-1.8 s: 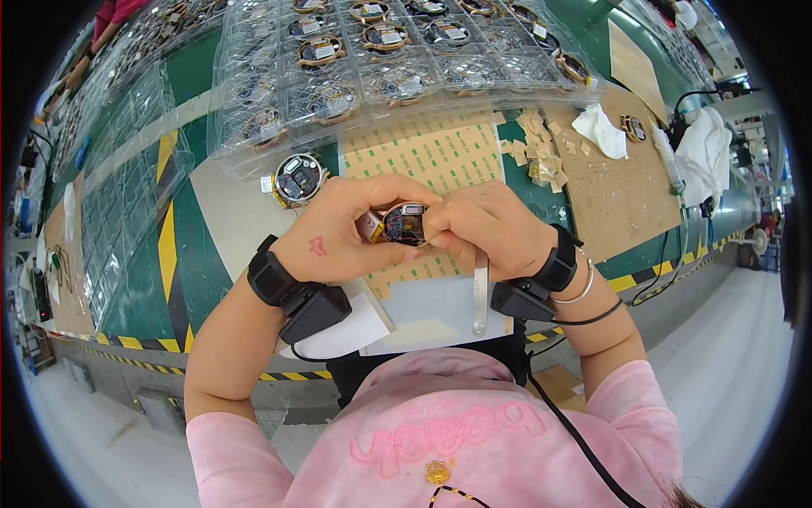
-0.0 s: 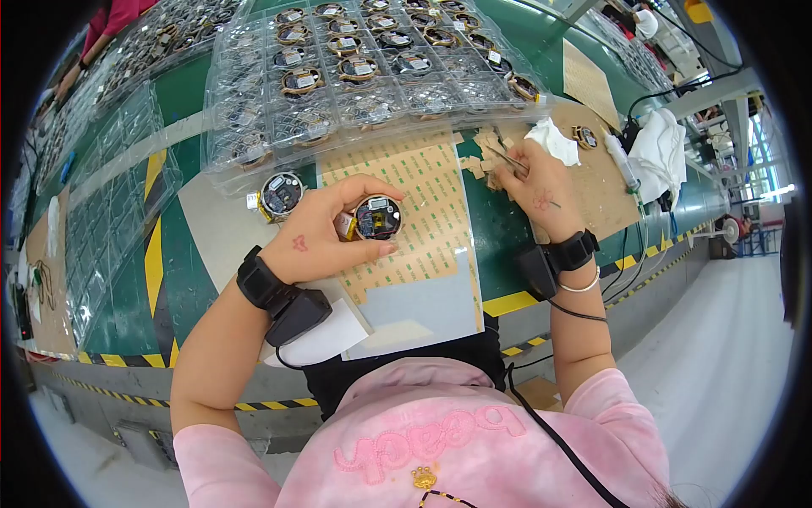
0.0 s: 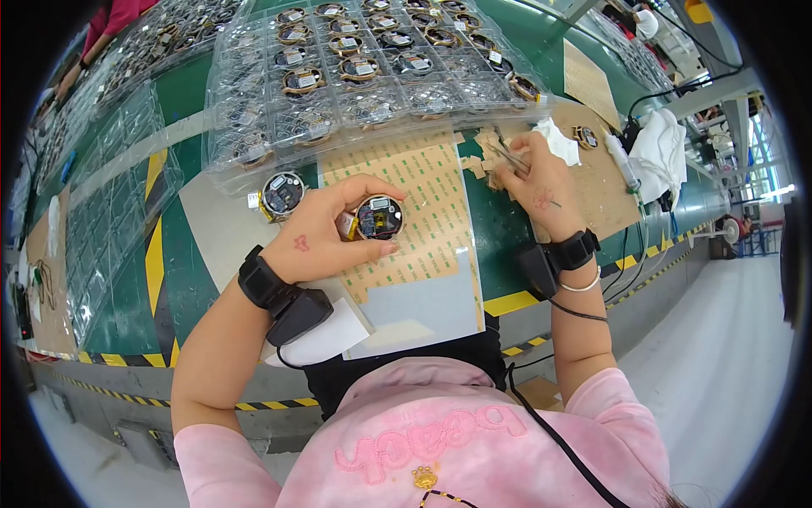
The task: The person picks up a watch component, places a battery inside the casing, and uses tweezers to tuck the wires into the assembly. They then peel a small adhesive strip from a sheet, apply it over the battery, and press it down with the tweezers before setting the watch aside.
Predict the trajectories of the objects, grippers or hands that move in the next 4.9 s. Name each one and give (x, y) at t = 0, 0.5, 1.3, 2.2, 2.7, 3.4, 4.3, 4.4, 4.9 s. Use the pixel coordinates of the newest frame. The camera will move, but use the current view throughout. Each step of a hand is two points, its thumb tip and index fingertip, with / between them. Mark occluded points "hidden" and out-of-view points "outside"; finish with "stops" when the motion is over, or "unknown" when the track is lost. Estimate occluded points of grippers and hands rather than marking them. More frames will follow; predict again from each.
round gold-rimmed watch casing: (378, 218) (374, 215) (364, 201) (380, 222) (381, 224) (379, 222) (379, 222) (379, 222) (375, 216)
metal tweezers: (523, 170) (482, 196) (504, 220) (471, 266) (467, 265) (497, 206) (464, 211) (466, 211) (450, 245)
small tan adhesive square: hidden hidden hidden (407, 281) (405, 281) (417, 230) (381, 226) (383, 226) (379, 219)
left hand: (390, 253)/(399, 199) (392, 244)/(388, 192) (386, 224)/(371, 172) (397, 248)/(391, 202) (397, 252)/(389, 208) (392, 254)/(396, 208) unknown
right hand: (502, 162)/(517, 156) (445, 178)/(451, 183) (467, 225)/(467, 220) (429, 274)/(440, 272) (424, 278)/(432, 271) (464, 211)/(464, 212) (420, 216)/(423, 218) (420, 217)/(424, 217) (412, 232)/(417, 219)

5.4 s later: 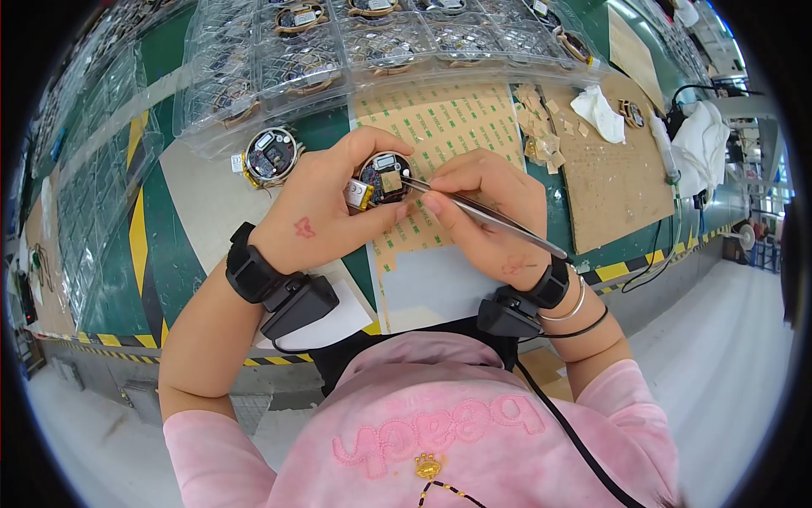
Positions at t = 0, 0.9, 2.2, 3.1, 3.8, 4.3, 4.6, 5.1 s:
round gold-rimmed watch casing: (386, 179) (388, 180) (381, 132) (389, 158) (389, 172) stops
metal tweezers: (486, 215) (492, 194) (542, 171) (462, 154) (482, 162) (479, 142) (473, 141) (473, 150)
small silver battery with yellow tape: (359, 194) (360, 195) (355, 166) (407, 141) (400, 149) (419, 153) (417, 156) (413, 160)
left hand: (398, 212)/(404, 155) (404, 214)/(405, 153) (372, 200)/(390, 89) (387, 176)/(393, 117) (384, 176)/(401, 136) (384, 169)/(402, 136) (379, 166)/(395, 140) (385, 172)/(396, 143)
right hand: (432, 201)/(441, 188) (435, 193)/(438, 187) (512, 144)/(497, 133) (420, 155)/(400, 121) (429, 174)/(410, 161) (431, 159)/(421, 132) (429, 162)/(422, 139) (425, 162)/(421, 145)

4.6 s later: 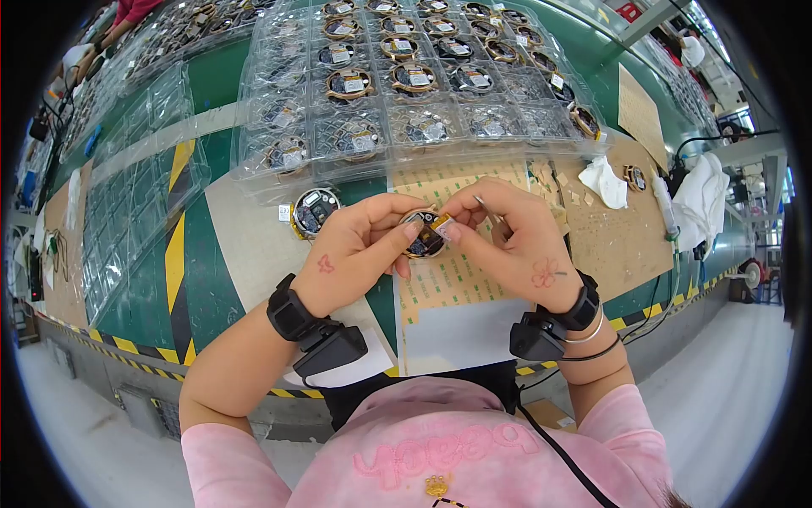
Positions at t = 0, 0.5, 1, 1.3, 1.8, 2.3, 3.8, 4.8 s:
round gold-rimmed watch casing: (424, 234) (422, 238) (415, 233) (417, 233) (416, 233) (418, 233) (414, 220) (421, 221)
metal tweezers: (492, 217) (491, 224) (484, 227) (489, 225) (481, 228) (481, 228) (467, 250) (470, 211)
small silver battery with yellow tape: (445, 227) (441, 229) (433, 229) (436, 229) (432, 229) (432, 230) (420, 218) (427, 217)
right hand: (455, 233)/(450, 213) (451, 232)/(448, 217) (442, 235)/(444, 210) (442, 234)/(448, 212) (442, 233)/(445, 213) (442, 232)/(446, 213) (446, 228)/(432, 209) (438, 220)/(446, 211)

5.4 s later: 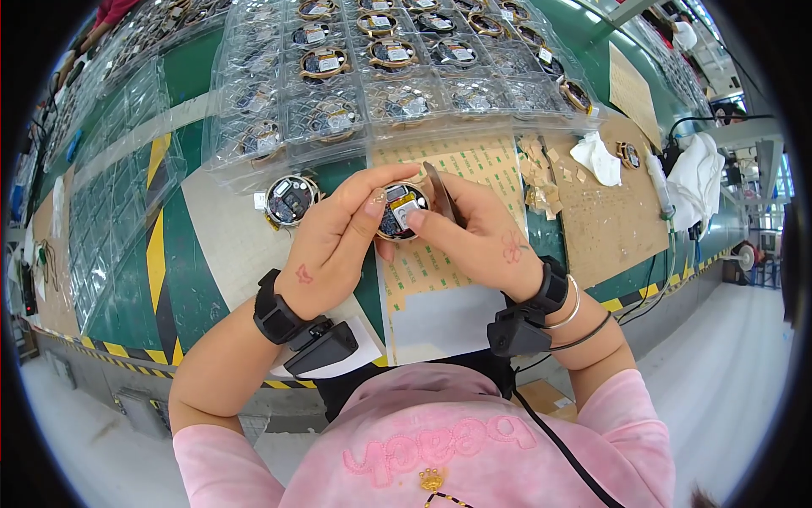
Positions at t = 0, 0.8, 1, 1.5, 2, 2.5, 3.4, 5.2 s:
round gold-rimmed watch casing: (401, 212) (403, 219) (404, 228) (405, 230) (399, 225) (400, 219) (384, 194) (394, 206)
metal tweezers: (443, 198) (442, 197) (446, 205) (442, 205) (445, 203) (447, 198) (499, 303) (496, 203)
small silver battery with yellow tape: (405, 211) (407, 217) (409, 225) (410, 227) (406, 222) (407, 217) (392, 194) (401, 211)
left hand: (379, 196)/(409, 174) (408, 250)/(415, 176) (410, 261)/(418, 190) (408, 262)/(418, 194) (404, 260)/(412, 192) (408, 257)/(414, 185) (396, 199)/(406, 161) (405, 213)/(414, 186)
right hand: (412, 221)/(411, 211) (408, 221)/(401, 202) (409, 229)/(402, 209) (402, 226)/(400, 209) (404, 226)/(403, 215) (407, 225)/(402, 207) (460, 312)/(473, 295) (469, 189)/(463, 193)

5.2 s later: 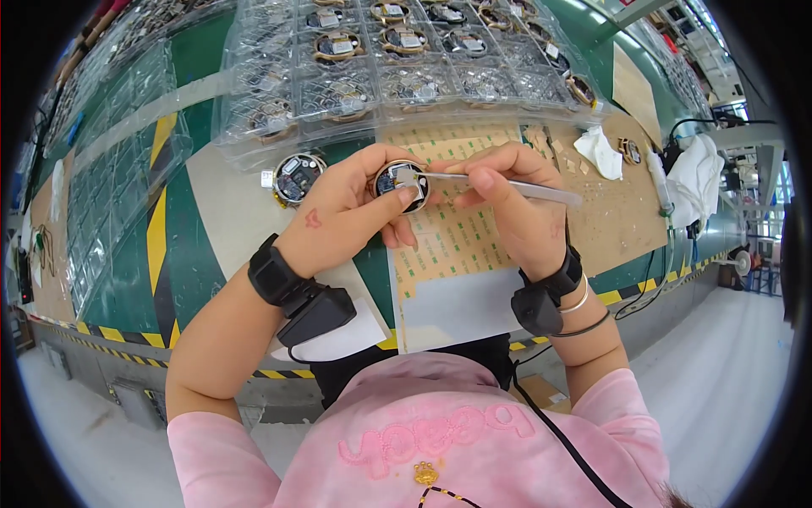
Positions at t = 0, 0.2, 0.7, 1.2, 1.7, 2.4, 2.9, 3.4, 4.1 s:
metal tweezers: (502, 184) (496, 181) (493, 189) (491, 193) (490, 196) (488, 208) (479, 223) stops
left hand: (413, 193)/(421, 168) (409, 193)/(419, 168) (401, 191)/(418, 167) (396, 184)/(416, 167) (395, 184)/(412, 170) (398, 185)/(413, 172) (394, 181)/(412, 170) stops
right hand: (477, 169)/(470, 175) (471, 170)/(467, 175) (470, 181)/(471, 177) (475, 191)/(474, 181) (470, 194)/(469, 180) (461, 206)/(467, 190) (442, 221)/(456, 205) stops

